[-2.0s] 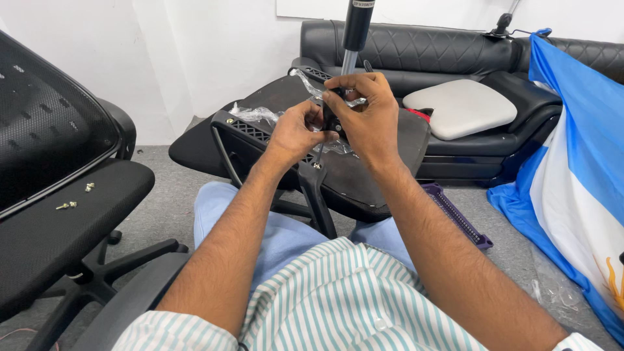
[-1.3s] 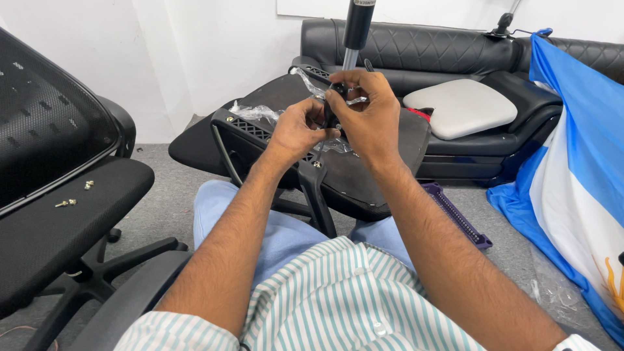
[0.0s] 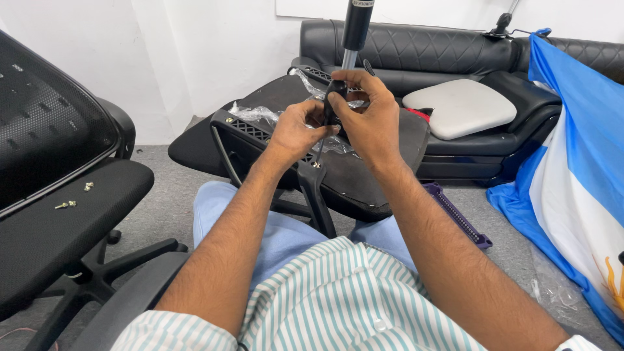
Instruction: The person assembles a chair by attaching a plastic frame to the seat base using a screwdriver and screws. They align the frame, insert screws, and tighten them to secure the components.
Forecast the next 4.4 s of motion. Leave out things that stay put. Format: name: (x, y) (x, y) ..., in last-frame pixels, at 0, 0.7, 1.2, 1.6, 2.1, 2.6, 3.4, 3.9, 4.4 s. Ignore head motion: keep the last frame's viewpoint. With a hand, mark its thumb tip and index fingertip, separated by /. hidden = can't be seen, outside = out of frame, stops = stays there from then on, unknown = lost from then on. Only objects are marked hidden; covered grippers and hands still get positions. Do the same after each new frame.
right hand: (332, 96)/(334, 79) (339, 98)/(344, 71) (333, 96)/(343, 75) (344, 98)/(347, 74) (339, 95)/(342, 72) (332, 96)/(341, 74) (325, 95)/(331, 68) (319, 98)/(320, 77) (324, 95)/(327, 76)

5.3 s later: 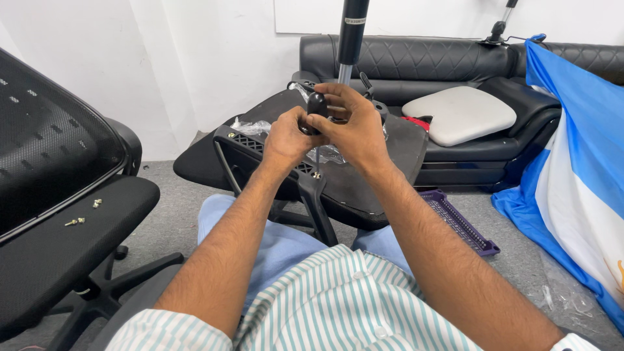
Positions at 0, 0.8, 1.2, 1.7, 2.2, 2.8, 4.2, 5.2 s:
black-handled screwdriver: (317, 127) (331, 123) (360, 111) (357, 128) (347, 148) (340, 157) (285, 148) (279, 153)
long brass screw: (317, 175) (315, 176) (317, 177) (316, 173) (315, 169) (319, 161) (179, 180) (73, 248)
left hand: (333, 140)/(312, 132) (316, 181)/(321, 166) (315, 177)/(319, 173) (319, 173)/(313, 172) (312, 161)/(313, 160) (312, 154)/(315, 156) (179, 190)/(173, 185) (84, 252)/(81, 257)
right hand: (310, 119)/(317, 91) (333, 109)/(336, 80) (354, 98)/(363, 70) (349, 115)/(350, 94) (342, 136)/(335, 131) (326, 165)/(334, 168) (282, 156)/(269, 133) (279, 160)/(277, 143)

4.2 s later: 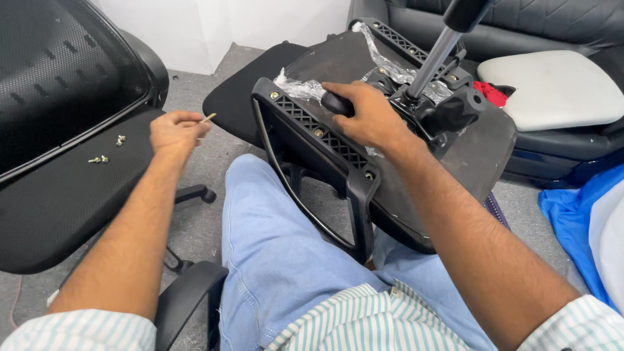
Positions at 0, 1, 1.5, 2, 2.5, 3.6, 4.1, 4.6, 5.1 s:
black-handled screwdriver: (343, 108) (333, 111) (348, 104) (365, 98) (389, 98) (352, 90) (350, 88) (348, 105) (335, 110)
long brass screw: (209, 118) (95, 162) (102, 160) (94, 161) stops
left hand: (208, 128)/(201, 119) (106, 166)/(104, 171) (100, 169)/(103, 172) (162, 146)/(161, 144) (306, 136)/(300, 127) (325, 131)/(328, 123) (323, 131)/(326, 123) (315, 140)/(318, 133) (313, 137)/(316, 131)
right hand: (338, 118)/(327, 84) (331, 121)/(333, 97) (349, 110)/(346, 95) (348, 98)/(362, 63) (398, 82)/(450, 21) (364, 79)/(375, 30) (346, 65)/(367, 23) (355, 68)/(368, 45) (333, 76)/(341, 55)

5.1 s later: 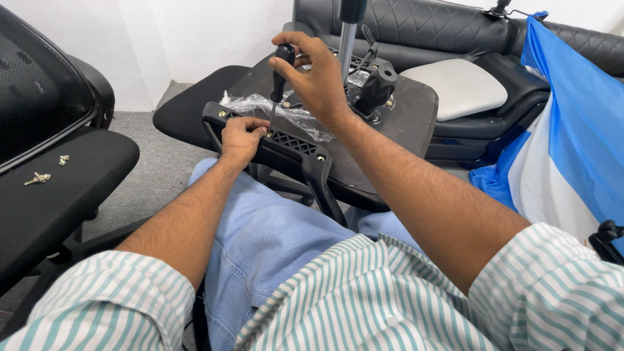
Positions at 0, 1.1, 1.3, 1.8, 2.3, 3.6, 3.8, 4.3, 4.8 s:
black-handled screwdriver: (278, 90) (281, 90) (283, 90) (294, 84) (301, 79) (284, 83) stops
left hand: (264, 130)/(267, 125) (262, 124)/(263, 137) (264, 125)/(263, 137) (270, 123)/(261, 137) (274, 120)/(271, 132) (266, 113)/(274, 104) (271, 122)/(282, 110) (272, 121)/(279, 115) (272, 121)/(279, 115)
right hand: (272, 62)/(275, 44) (281, 67)/(286, 46) (283, 65)/(287, 44) (297, 53)/(304, 33) (309, 49)/(316, 23) (281, 53)/(289, 28) (280, 54)/(288, 28) (277, 56)/(292, 32) (278, 56)/(290, 34)

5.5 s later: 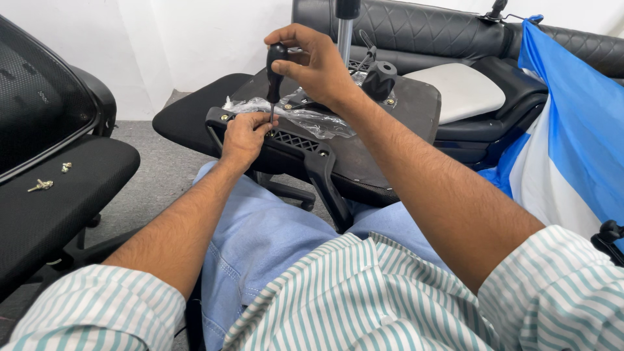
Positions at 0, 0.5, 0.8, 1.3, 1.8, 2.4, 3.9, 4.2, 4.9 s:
black-handled screwdriver: (274, 91) (273, 90) (275, 91) (276, 89) (280, 86) (302, 67) (288, 85) stops
left hand: (271, 125)/(277, 119) (271, 123)/(277, 119) (267, 125)/(271, 117) (261, 125)/(271, 139) (264, 126)/(264, 141) (285, 118)/(282, 123) (288, 135)/(287, 144) (287, 141)/(286, 149) (263, 127)/(275, 139)
right hand: (273, 67)/(272, 43) (263, 69)/(270, 38) (264, 64)/(273, 41) (271, 63)/(279, 40) (276, 60)/(279, 35) (302, 36)/(316, 29) (285, 62)/(298, 30) (277, 69)/(292, 43) (280, 65)/(294, 37)

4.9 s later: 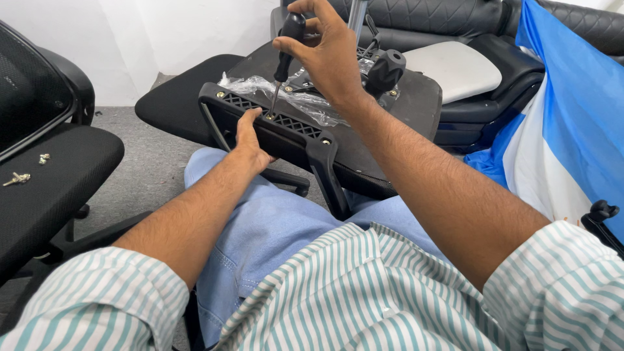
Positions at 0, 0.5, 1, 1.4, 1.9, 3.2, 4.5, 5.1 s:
left hand: (258, 110)/(270, 123) (268, 114)/(268, 126) (269, 113)/(267, 128) (268, 115)/(265, 129) (267, 111)/(268, 126) (271, 115)/(270, 125) stops
right hand: (276, 42)/(291, 12) (275, 36)/(287, 4) (271, 29)/outside (277, 34)/(288, 1) (268, 24)/(283, 7) (267, 25)/(278, 6) (265, 27)/(273, 6) (266, 25)/(274, 15)

